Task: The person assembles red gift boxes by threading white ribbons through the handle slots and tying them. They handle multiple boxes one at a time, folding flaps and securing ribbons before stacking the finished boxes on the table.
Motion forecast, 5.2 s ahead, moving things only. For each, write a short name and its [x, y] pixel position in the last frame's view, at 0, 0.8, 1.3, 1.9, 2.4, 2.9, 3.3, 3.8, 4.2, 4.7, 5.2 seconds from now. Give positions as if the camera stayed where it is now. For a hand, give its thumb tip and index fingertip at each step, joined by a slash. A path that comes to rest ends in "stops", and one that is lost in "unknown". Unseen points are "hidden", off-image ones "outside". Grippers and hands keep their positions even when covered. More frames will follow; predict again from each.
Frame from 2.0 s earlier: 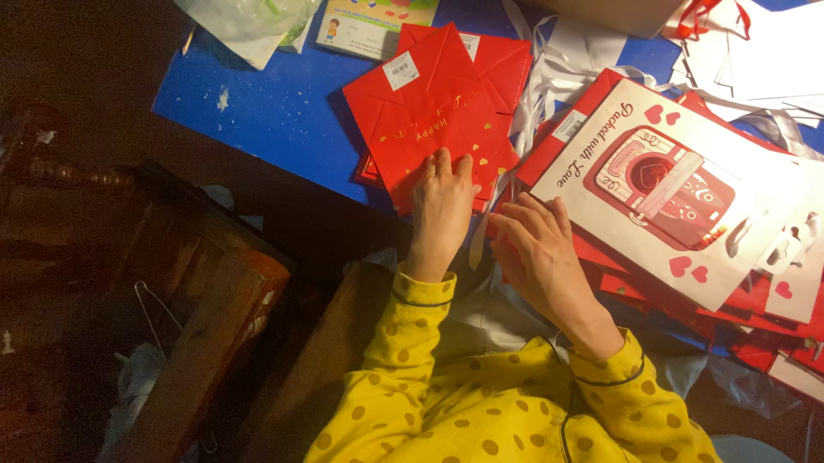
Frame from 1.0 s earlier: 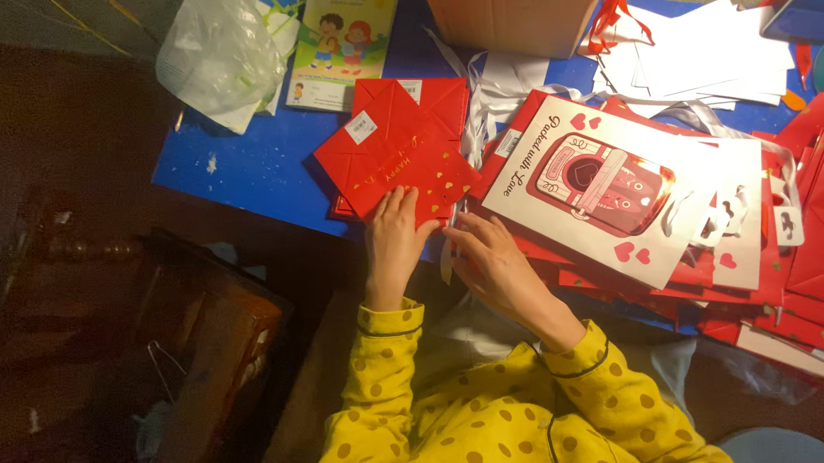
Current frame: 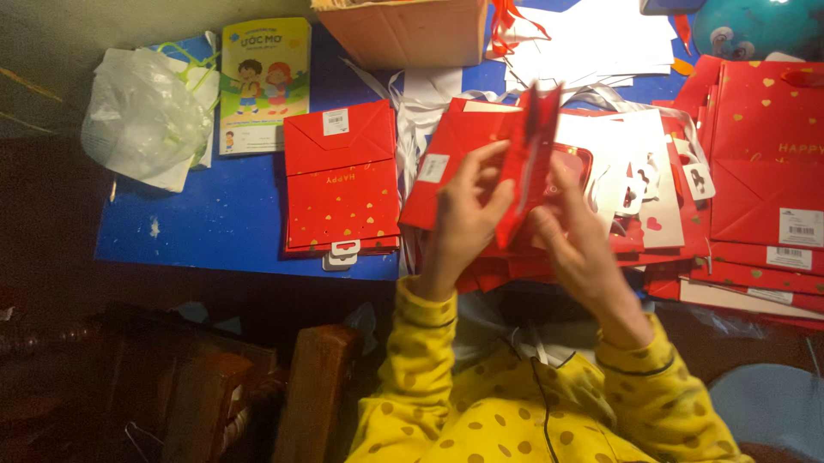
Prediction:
small red gift bag with gold hearts: [479, 170] [490, 171] stops
red ribbon: hidden hidden [585, 80] [552, 224] [554, 245] [558, 249] [561, 248] [562, 246] [555, 233] [557, 193] [540, 192]
left hand: [508, 181]/[502, 144] [530, 170]/[527, 153] [536, 178]/[528, 155] [543, 185]/[537, 189] [535, 188]/[529, 191] [527, 195]/[531, 183] [531, 194]/[537, 184] [539, 193]/[541, 192] [524, 188]/[524, 187] [526, 186]/[526, 187] [514, 180]/[516, 182]
right hand: [533, 212]/[550, 155] [478, 75]/[479, 29] [606, 153]/[602, 132] [551, 171]/[545, 157] [550, 182]/[551, 179] [548, 197]/[554, 190] [549, 205]/[555, 196] [552, 204]/[557, 195] [551, 201]/[557, 193] [572, 189]/[568, 192] [587, 182]/[584, 183]

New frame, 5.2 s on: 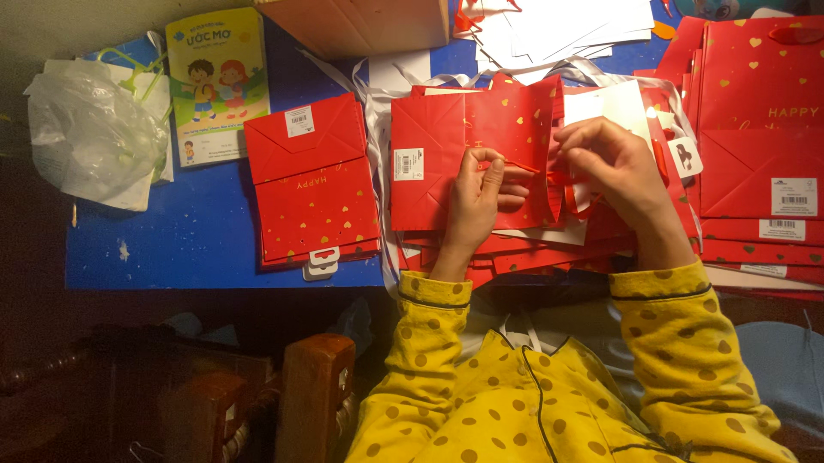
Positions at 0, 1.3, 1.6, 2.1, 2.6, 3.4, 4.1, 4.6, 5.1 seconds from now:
red ribbon: [528, 171] [511, 179] [505, 169] [492, 179] [497, 183] [485, 177] [469, 176] [465, 179] [476, 211]
left hand: [499, 161]/[502, 162] [524, 171]/[521, 170] [515, 164]/[512, 160] [517, 168]/[514, 170] [531, 172]/[524, 170] [527, 172]/[522, 167] [503, 166]/[507, 165] [511, 166]/[514, 168] [524, 174]/[524, 171]
right hand: [576, 156]/[573, 157] [549, 177]/[545, 175] [549, 179]/[546, 168] [549, 172]/[545, 165] [548, 172]/[545, 164] [552, 174]/[549, 168] [554, 172]/[537, 173] [545, 180]/[542, 170] [547, 184]/[542, 169]

